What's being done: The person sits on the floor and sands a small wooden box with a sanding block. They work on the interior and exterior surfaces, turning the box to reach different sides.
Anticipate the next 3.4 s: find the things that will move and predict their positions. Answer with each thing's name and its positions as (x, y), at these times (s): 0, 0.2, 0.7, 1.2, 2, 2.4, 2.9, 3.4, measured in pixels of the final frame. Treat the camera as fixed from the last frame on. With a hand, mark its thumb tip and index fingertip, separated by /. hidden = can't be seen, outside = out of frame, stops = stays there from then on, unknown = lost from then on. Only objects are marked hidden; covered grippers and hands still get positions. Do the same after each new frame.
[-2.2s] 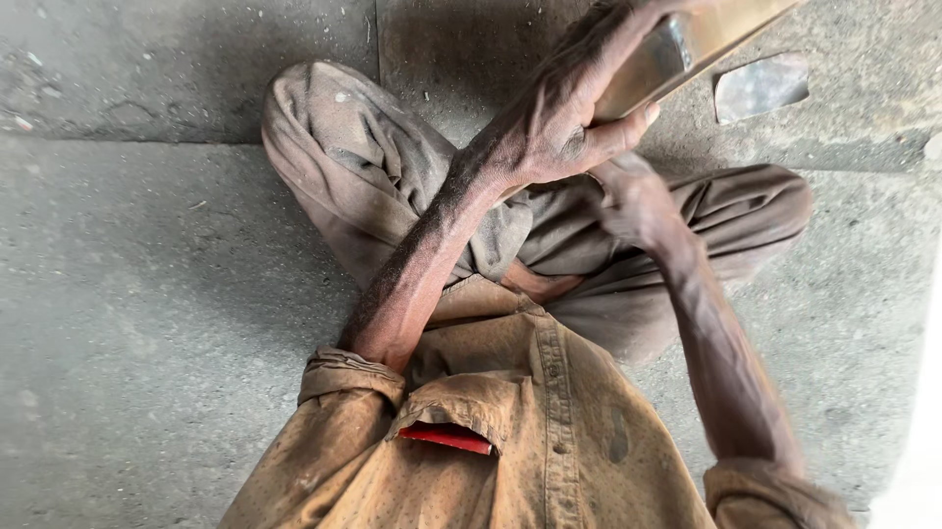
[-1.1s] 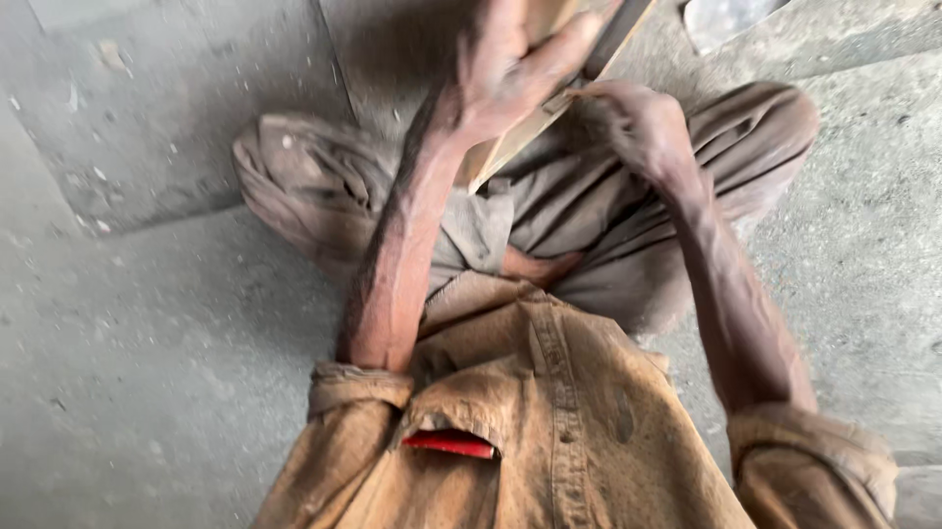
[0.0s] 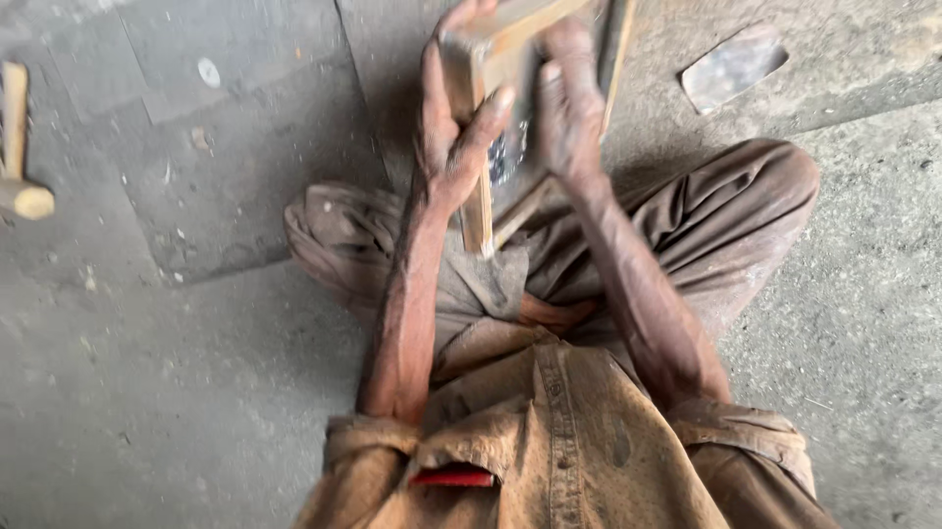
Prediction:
wooden box with a pink face: (527, 103) (535, 108) (534, 127) (534, 139) (524, 137) (523, 132) (522, 112) (517, 115)
left hand: (505, 96)/(461, 19) (523, 117)/(478, 32) (519, 155)/(471, 78) (511, 174)/(468, 102) (475, 169)/(435, 100) (479, 160)/(433, 82) (478, 145)/(434, 64) (476, 141)/(435, 63)
right hand: (548, 71)/(550, 36) (568, 37)/outside (581, 64)/(594, 40) (575, 97)/(588, 77) (556, 121)/(576, 119) (556, 112)/(583, 79) (556, 71)/(570, 45) (561, 65)/(571, 41)

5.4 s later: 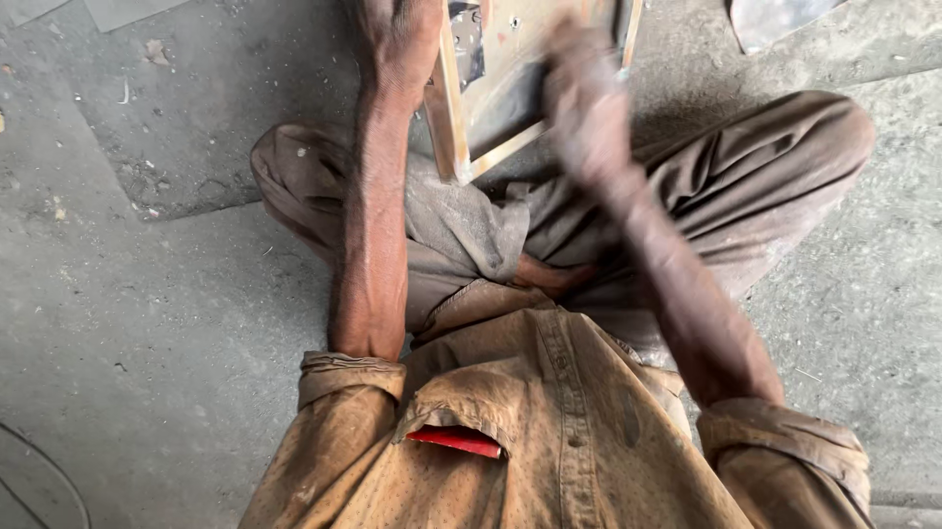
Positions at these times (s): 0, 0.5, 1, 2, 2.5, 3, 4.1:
brown piece of sandpaper: hidden hidden hidden (541, 22) (516, 33) (505, 87) hidden
right hand: (546, 83)/(526, 55) (551, 11)/outside (506, 21)/outside (516, 82)/(497, 28) (506, 76)/(493, 30) (521, 140)/(500, 119) outside

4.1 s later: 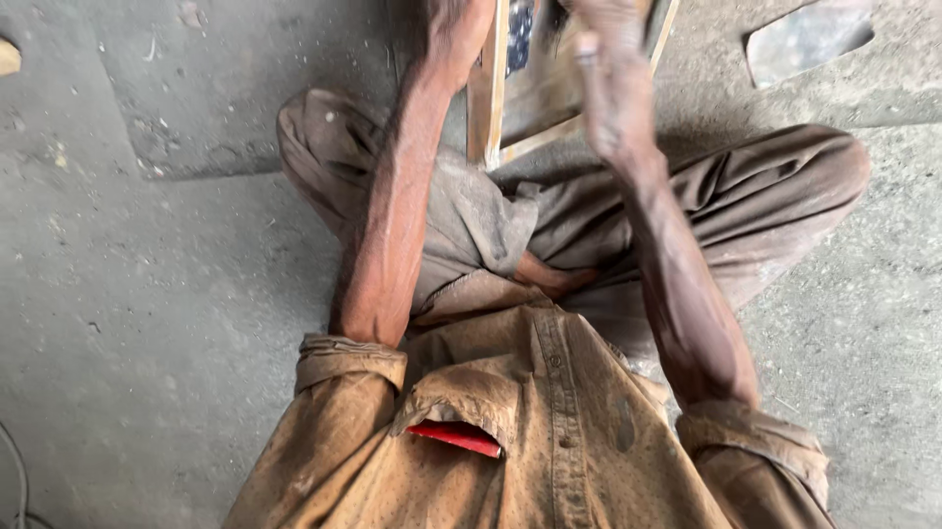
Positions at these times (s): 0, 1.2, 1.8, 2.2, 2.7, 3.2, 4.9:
wooden box with a pink face: hidden (614, 86) (581, 79) (579, 71) (580, 89) (578, 83) hidden
brown piece of sandpaper: hidden hidden hidden hidden hidden (638, 43) (539, 126)
right hand: (604, 35)/outside outside (615, 32)/outside outside (653, 10)/outside (638, 36)/(637, 19) (546, 175)/(542, 134)

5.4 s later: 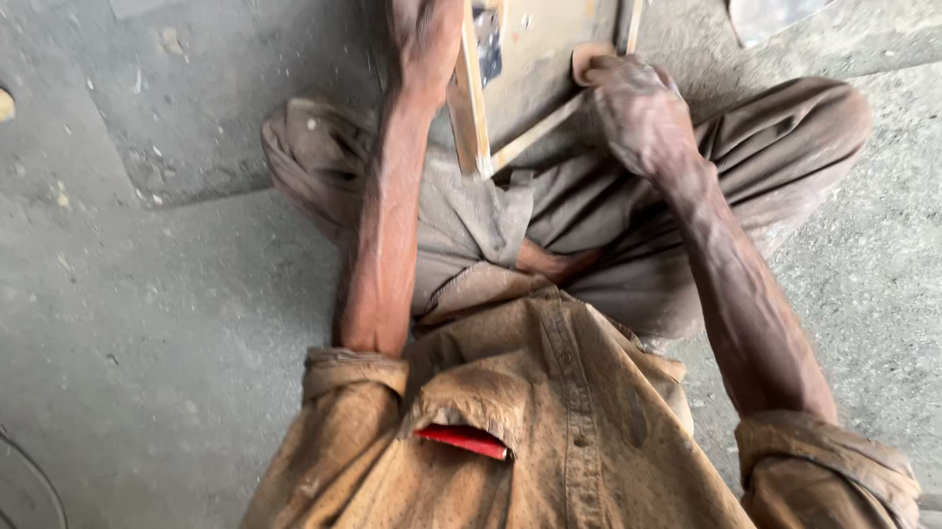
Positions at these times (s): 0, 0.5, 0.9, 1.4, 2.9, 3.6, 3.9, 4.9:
wooden box with a pink face: (533, 56) (559, 53) (589, 62) (613, 51) (613, 36) (651, 47) (603, 51) (479, 56)
brown piece of sandpaper: (593, 63) (626, 87) (652, 99) (606, 152) (717, 17) hidden hidden (740, 65)
left hand: outside outside outside (664, 77)/outside (635, 59)/outside (740, 27)/outside outside (512, 129)/(525, 58)
right hand: (593, 96)/(585, 76) (617, 106)/(624, 97) (642, 114)/(634, 87) (604, 166)/(603, 166) (744, 19)/outside (689, 23)/outside (676, 45)/(648, 32) (767, 81)/(766, 55)

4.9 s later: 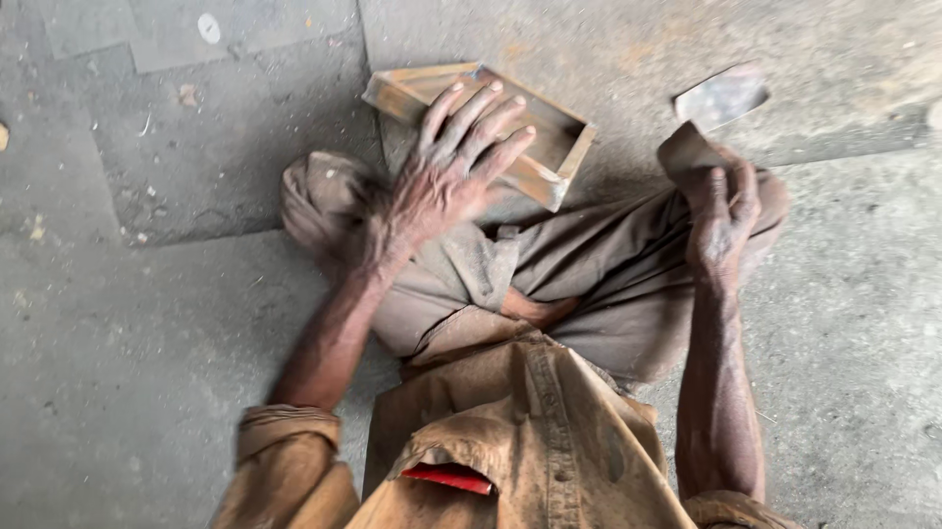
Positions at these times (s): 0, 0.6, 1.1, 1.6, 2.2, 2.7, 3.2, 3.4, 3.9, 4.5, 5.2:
wooden box with a pink face: (483, 132) (512, 119) (515, 132) (522, 148) (527, 149) (526, 155) (522, 151) (506, 135) (533, 154) (524, 142) (528, 158)
brown piece of sandpaper: (692, 159) (707, 151) (626, 151) hidden hidden hidden hidden hidden hidden hidden hidden
left hand: (506, 193)/(522, 138) (443, 77)/(448, 77) (407, 127)/(457, 115) (419, 136)/(471, 125) (423, 152)/(460, 146) (428, 158)/(469, 155) (424, 142)/(459, 142) (390, 166)/(411, 114) (431, 146)/(463, 130) (424, 144)/(464, 130) (426, 155)/(460, 145)
right hand: (713, 173)/(711, 153) (758, 146)/(757, 110) (620, 136)/(639, 101) (518, 169)/(543, 120) (436, 152)/(439, 94) (514, 84)/(539, 34) (550, 50)/outside (447, 171)/(453, 115) (571, 158)/(609, 113) (473, 215)/(489, 164) (482, 126)/(503, 74)

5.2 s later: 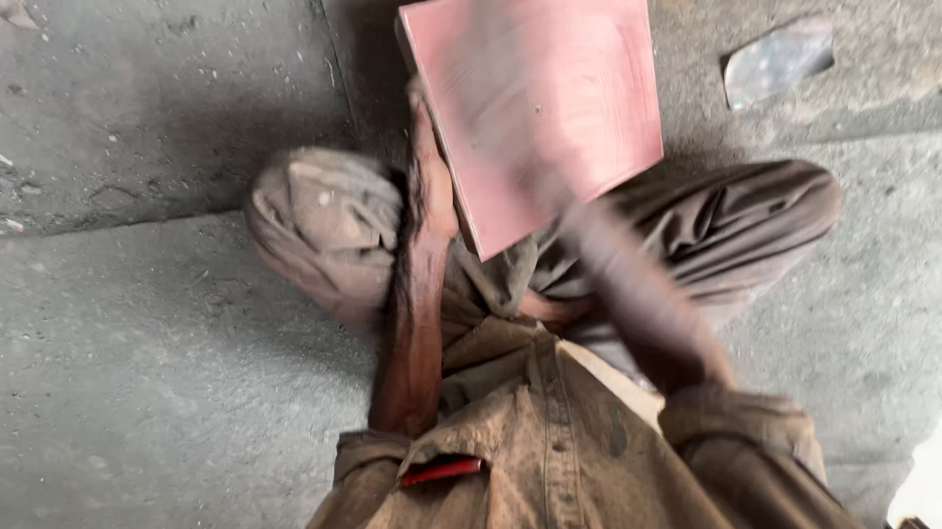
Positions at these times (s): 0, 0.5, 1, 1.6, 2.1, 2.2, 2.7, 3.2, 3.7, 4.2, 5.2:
wooden box with a pink face: (536, 112) (543, 106) (538, 106) (540, 102) (564, 82) (562, 80) (551, 96) (551, 92) (540, 96) (538, 89) (520, 91)
left hand: (411, 107)/(447, 85) (422, 112)/(458, 90) (417, 108)/(453, 89) (416, 93)/(461, 73) (441, 77)/(478, 59) (447, 83)/(465, 56) (431, 92)/(475, 71) (422, 89)/(453, 60) (409, 79)/(466, 57) (413, 85)/(461, 65) (391, 85)/(427, 60)
right hand: (491, 79)/(520, 3) (629, 101)/(670, 82) (606, 78)/(635, 44) (547, 18)/outside (425, 88)/outside (460, 186)/(468, 99) outside (553, 100)/(589, 45) (495, 197)/(522, 141) (559, 55)/outside (560, 140)/(612, 101)

